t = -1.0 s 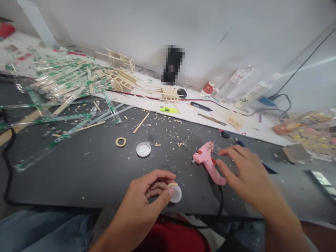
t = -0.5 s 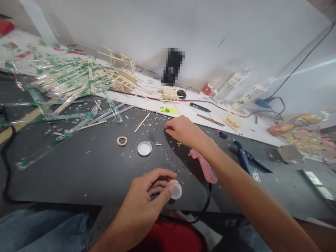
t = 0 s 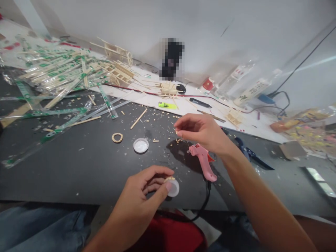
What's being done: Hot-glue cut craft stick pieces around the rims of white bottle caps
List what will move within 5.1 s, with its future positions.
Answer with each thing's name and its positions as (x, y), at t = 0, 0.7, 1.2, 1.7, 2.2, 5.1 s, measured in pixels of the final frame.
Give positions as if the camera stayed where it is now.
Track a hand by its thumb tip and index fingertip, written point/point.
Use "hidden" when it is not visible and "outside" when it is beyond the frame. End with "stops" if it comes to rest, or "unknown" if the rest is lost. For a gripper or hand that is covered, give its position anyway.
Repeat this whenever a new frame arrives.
white bottle cap with wood-trimmed rim: (172, 187) (173, 190) (172, 192) (172, 193) (171, 191) (227, 167)
small cut craft stick piece: (176, 131) (180, 184) (178, 188) (178, 189) (177, 187) hidden
left hand: (173, 182)/(173, 177) (172, 183)/(173, 181) (174, 187)/(175, 184) (174, 186)/(176, 184) (175, 186)/(173, 183) (136, 115)/(144, 109)
right hand: (175, 134)/(174, 130) (176, 196)/(185, 182) (176, 202)/(183, 183) (178, 204)/(182, 182) (177, 202)/(181, 179) (234, 164)/(227, 164)

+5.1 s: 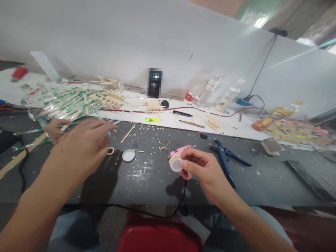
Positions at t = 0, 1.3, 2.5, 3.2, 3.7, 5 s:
white bottle cap with wood-trimmed rim: (176, 164) (171, 171) (182, 179) (174, 190) (183, 191) (176, 175)
left hand: (115, 135)/(121, 131) (141, 124)/(143, 120) (160, 164)/(162, 171) (174, 182)/(174, 189) (150, 151)/(151, 157) (175, 173)/(175, 166)
right hand: (178, 161)/(179, 162) (172, 168)/(172, 168) (184, 176)/(182, 175) (175, 187)/(175, 187) (184, 188)/(183, 189) (176, 176)/(176, 175)

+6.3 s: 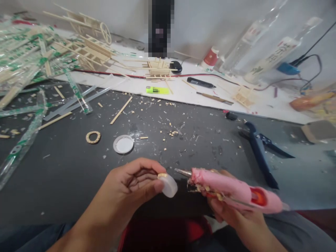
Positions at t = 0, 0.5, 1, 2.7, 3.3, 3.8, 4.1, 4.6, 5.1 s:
white bottle cap with wood-trimmed rim: (168, 185) (169, 187) (169, 187) (163, 192) (152, 189) (153, 193) (159, 199) (189, 197) (190, 197)
pink hot glue gun: (234, 192) (234, 201) hidden (234, 178) (203, 150) stops
small cut craft stick piece: hidden hidden hidden hidden hidden hidden (207, 196) (202, 201) (196, 201)
left hand: (167, 179)/(164, 174) (168, 181)/(167, 177) (168, 181)/(167, 177) (162, 184)/(160, 180) (153, 180)/(152, 177) (156, 183)/(155, 180) (160, 192)/(158, 187) (170, 201)/(193, 206) (172, 202)/(195, 207)

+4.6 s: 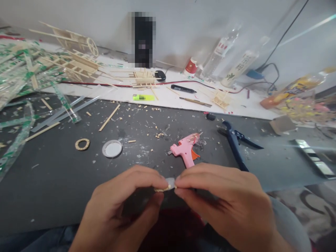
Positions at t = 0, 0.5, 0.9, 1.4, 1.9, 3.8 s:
white bottle cap with wood-trimmed rim: (167, 185) (167, 185) (165, 186) (162, 190) (162, 194) (149, 174)
pink hot glue gun: (185, 148) (185, 148) (185, 148) (185, 148) (185, 148) (209, 177)
small cut craft stick piece: (175, 186) (171, 187) (170, 187) (169, 184) (169, 190) hidden
left hand: (152, 191)/(167, 190) (154, 191)/(169, 191) (152, 192)/(168, 191) (158, 193)/(164, 183) (154, 193)/(165, 188) (148, 166)/(147, 167)
right hand: (180, 182)/(175, 190) (177, 184)/(171, 190) (174, 185)/(169, 189) (172, 183)/(168, 189) (160, 199)/(166, 191) (193, 185)/(194, 188)

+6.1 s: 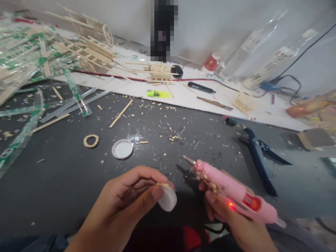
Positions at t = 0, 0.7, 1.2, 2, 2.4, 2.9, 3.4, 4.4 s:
white bottle cap with wood-trimmed rim: (167, 197) (155, 204) (150, 209) (182, 222) (197, 212) (191, 207) (194, 209) (191, 210)
small cut craft stick piece: hidden hidden hidden (214, 212) (207, 212) (204, 208) (204, 210) (201, 210)
left hand: (164, 182)/(166, 187) (155, 191)/(154, 186) (154, 199)/(154, 188) (187, 225)/(190, 221) (186, 209)/(205, 221) (184, 206)/(203, 216) (188, 205)/(205, 219) (185, 207)/(205, 218)

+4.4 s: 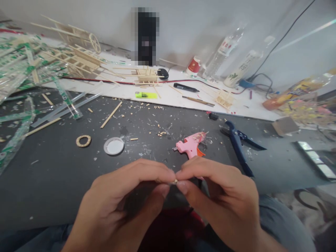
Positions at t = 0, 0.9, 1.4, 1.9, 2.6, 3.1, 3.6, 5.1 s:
white bottle cap with wood-trimmed rim: (169, 182) (167, 180) (172, 179) (182, 176) (183, 203) (181, 208) (186, 216) (191, 196)
left hand: (165, 182)/(178, 185) (165, 185)/(174, 174) (158, 180)/(165, 176) unknown
right hand: (179, 179)/(174, 185) (171, 181)/(171, 176) (178, 180)/(179, 178) (185, 180)/(189, 176) (186, 206)/(185, 194) (185, 217)/(185, 204) (181, 240)/(184, 227) (190, 213)/(185, 192)

